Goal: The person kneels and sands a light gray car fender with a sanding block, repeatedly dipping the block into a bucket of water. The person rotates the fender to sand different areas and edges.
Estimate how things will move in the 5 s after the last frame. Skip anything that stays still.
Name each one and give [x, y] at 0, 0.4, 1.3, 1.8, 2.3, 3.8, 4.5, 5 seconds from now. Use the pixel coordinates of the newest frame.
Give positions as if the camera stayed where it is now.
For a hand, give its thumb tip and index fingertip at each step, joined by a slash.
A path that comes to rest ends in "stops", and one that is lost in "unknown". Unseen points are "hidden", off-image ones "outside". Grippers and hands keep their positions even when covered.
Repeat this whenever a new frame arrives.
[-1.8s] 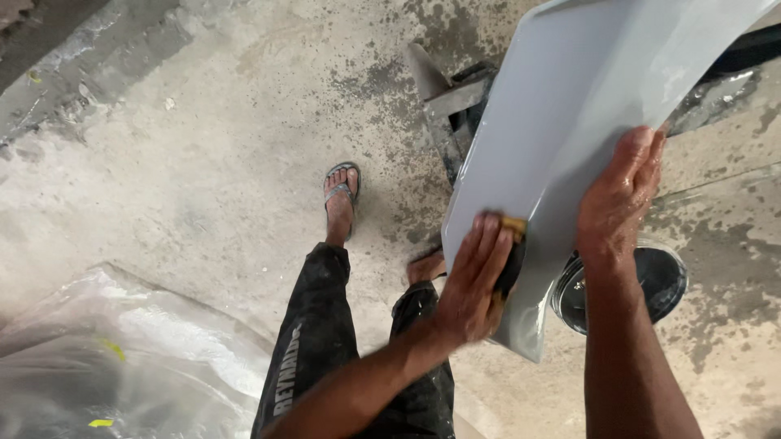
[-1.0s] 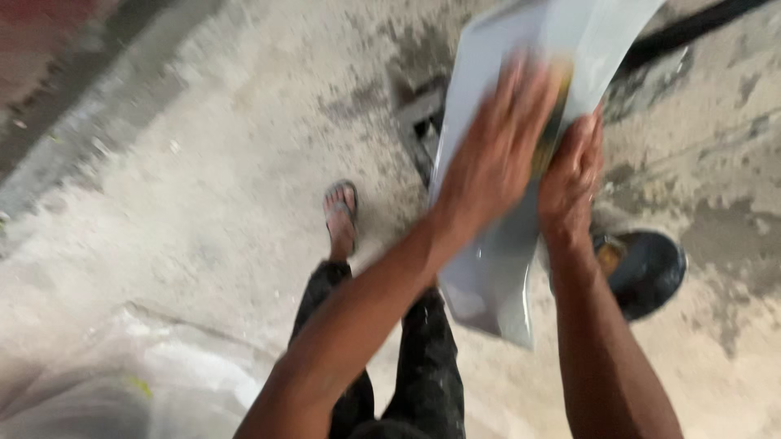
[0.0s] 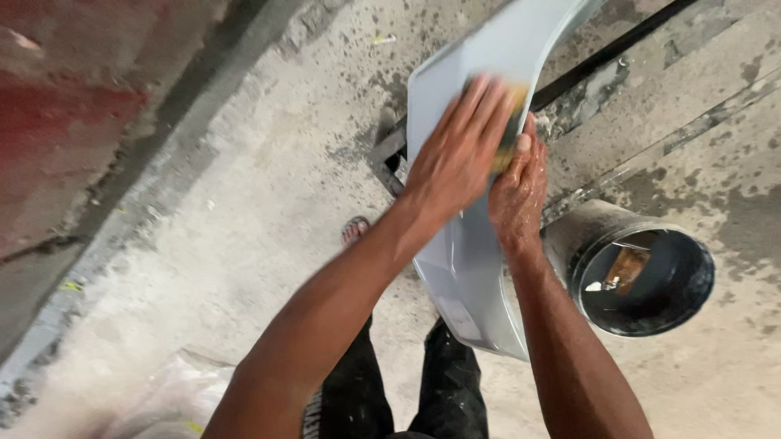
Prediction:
light gray car fender: [482, 134] [476, 137] [473, 142] [472, 138] [489, 103] [498, 127] [509, 116] [509, 117]
yellow and black sanding block: [504, 119] [511, 115] [502, 110] [523, 56] [470, 126] [460, 147] [445, 149] [438, 177]
left hand: [507, 122]/[518, 72] [502, 118]/[522, 67] [483, 123]/[507, 80] [498, 74]/[530, 27] [481, 108]/[512, 70] [450, 191]/[442, 143] [453, 166]/[436, 120] [440, 172]/[433, 135]
right hand: [525, 140]/[526, 117] [522, 141]/[529, 117] [485, 193]/[506, 183] [475, 196]/[497, 185] [478, 212]/[499, 201] [505, 214]/[504, 208] [513, 206]/[511, 203] [513, 207]/[510, 209]

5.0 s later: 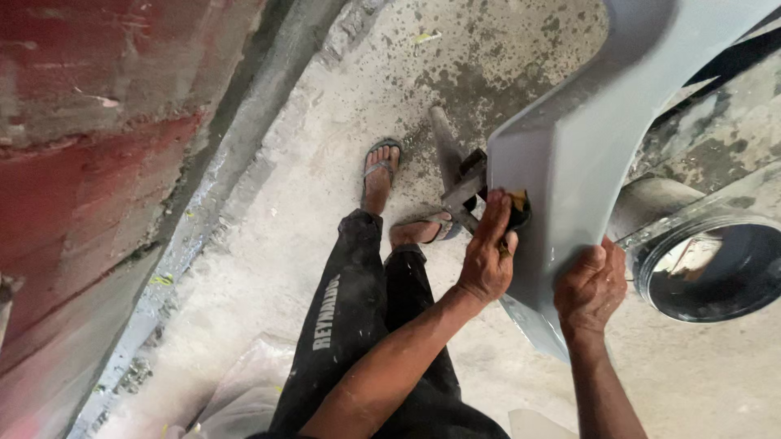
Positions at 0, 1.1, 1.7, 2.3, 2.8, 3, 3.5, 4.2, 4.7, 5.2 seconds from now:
light gray car fender: [588, 146] [594, 158] [594, 173] [588, 170] [591, 193] [586, 176] [587, 188] [587, 181] [594, 179] [596, 175]
yellow and black sanding block: [515, 212] [562, 122] [597, 109] [538, 159] [638, 110] [532, 152] [596, 132] [561, 135] [601, 113] [571, 86]
left hand: [517, 208]/[507, 169] [540, 136]/[555, 125] [558, 135]/[582, 113] [543, 168]/[570, 126] [594, 149]/[626, 99] [544, 150]/[572, 116] [552, 167]/[577, 125] [539, 141]/[564, 121] [541, 144]/[564, 129] [556, 99]/[572, 90]
right hand: [597, 244]/[588, 235] [597, 253]/[584, 243] [593, 265]/[586, 254] [590, 262]/[583, 250] [591, 261]/[585, 249] [589, 260]/[585, 248] [590, 261]/[585, 251] [592, 259]/[588, 248] [593, 261]/[586, 251] [595, 261]/[584, 256]

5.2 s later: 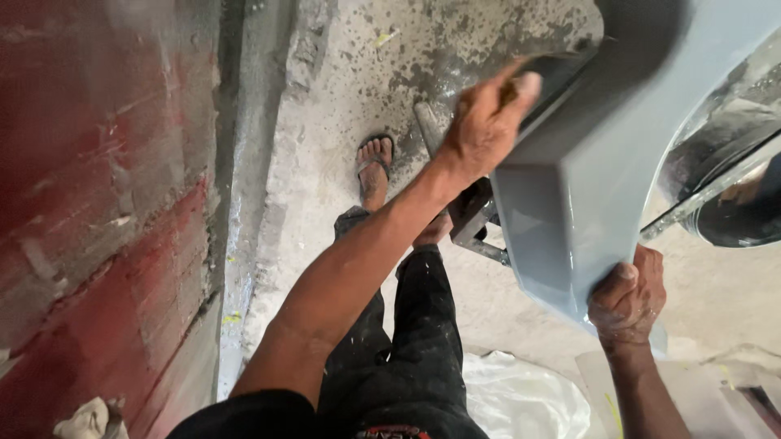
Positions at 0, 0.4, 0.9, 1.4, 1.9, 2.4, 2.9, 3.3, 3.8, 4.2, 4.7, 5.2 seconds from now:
light gray car fender: [607, 159] [611, 164] [606, 168] [604, 172] [604, 173] [600, 175] [605, 159] [599, 153] [601, 149] [606, 143] [604, 145] [601, 149]
yellow and black sanding block: [553, 78] [552, 116] [509, 125] [545, 108] [585, 72] [527, 130] [482, 188] [487, 194] [504, 161] [571, 80] [564, 88] [499, 150]
left hand: [540, 100]/[555, 79] [554, 134]/[558, 94] [525, 131]/[520, 117] [541, 107]/[552, 93] [564, 94]/[577, 56] [517, 135]/[521, 122] [491, 182]/[482, 179] [494, 191]/[486, 187] [498, 165]/[500, 143] [539, 94]/[558, 85] [560, 72]/[581, 53] [513, 136]/[525, 121]
right hand: [627, 258]/[615, 245] [626, 260]/[615, 245] [626, 261]/[615, 245] [624, 262]/[615, 250] [626, 262]/[618, 247] [624, 262]/[615, 252] [629, 258]/[615, 247] [628, 255]/[613, 242] [627, 252]/[614, 235] stops

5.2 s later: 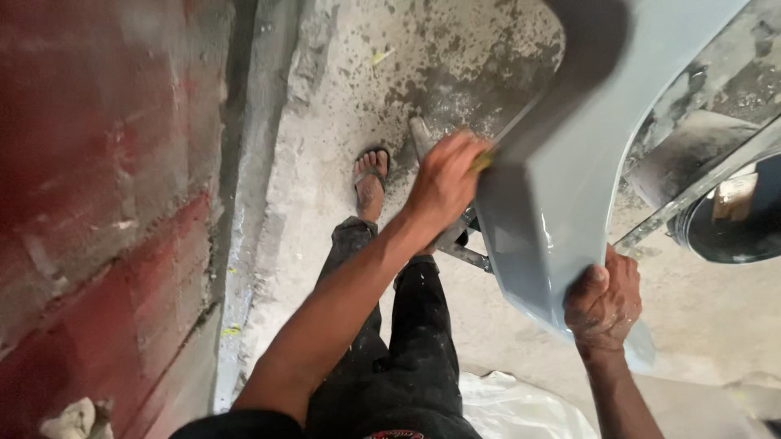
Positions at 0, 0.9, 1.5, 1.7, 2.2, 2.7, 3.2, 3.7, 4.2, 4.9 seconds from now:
light gray car fender: [576, 159] [579, 170] [580, 172] [581, 190] [577, 171] [572, 169] [568, 159] [576, 157] [584, 151] [586, 164]
yellow and black sanding block: [480, 160] [566, 140] [555, 169] [612, 104] [558, 143] [540, 129] [497, 138] [486, 163] [536, 127] [553, 158]
left hand: [493, 146]/[504, 132] [539, 144]/[570, 100] [553, 157]/[574, 120] [563, 144]/[590, 105] [554, 142]/[591, 100] [517, 136]/[551, 93] [495, 139]/[511, 125] [493, 152]/[511, 133] [513, 151]/[529, 125] [541, 143]/[571, 106]

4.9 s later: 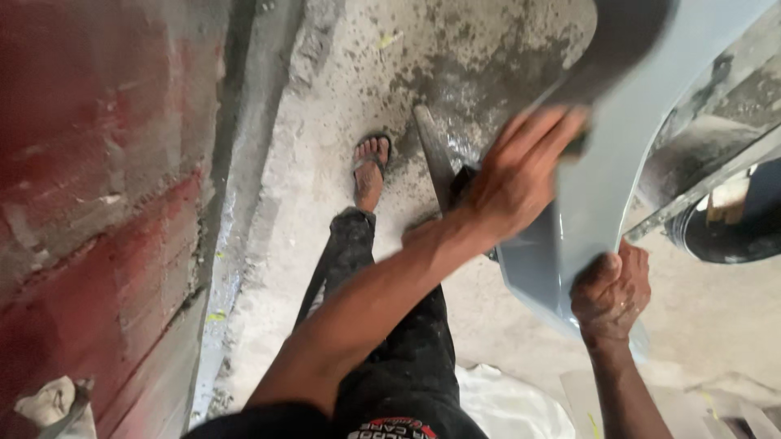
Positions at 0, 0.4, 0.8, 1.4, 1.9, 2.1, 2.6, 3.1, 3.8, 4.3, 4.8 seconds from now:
light gray car fender: [598, 152] [593, 147] [599, 130] [598, 134] [595, 127] [591, 125] [589, 130] [586, 124] [586, 135] [579, 132] [556, 145]
yellow and black sanding block: [570, 141] [508, 170] [496, 165] [505, 199] [507, 209] [507, 239] [508, 259] [506, 259] [509, 283] [501, 263] [462, 256]
left hand: [558, 125]/[593, 87] [501, 183]/[502, 158] [496, 173]/[495, 147] [504, 211]/[495, 192] [504, 219]/[496, 199] [506, 236]/[497, 213] [509, 262]/[503, 236] [503, 259]/[500, 237] [514, 291]/[508, 276] [506, 264]/[500, 250] [472, 264]/[470, 244]
right hand: [611, 250]/[601, 237] [611, 249]/[599, 241] [613, 244]/[605, 252] [618, 243]/[611, 250] [617, 238]/[608, 238] [614, 239]/[607, 233] [614, 240]/[605, 231] [613, 238]/[600, 233] [616, 239]/[606, 233] [609, 238]/[600, 224] [582, 234]/[588, 213]

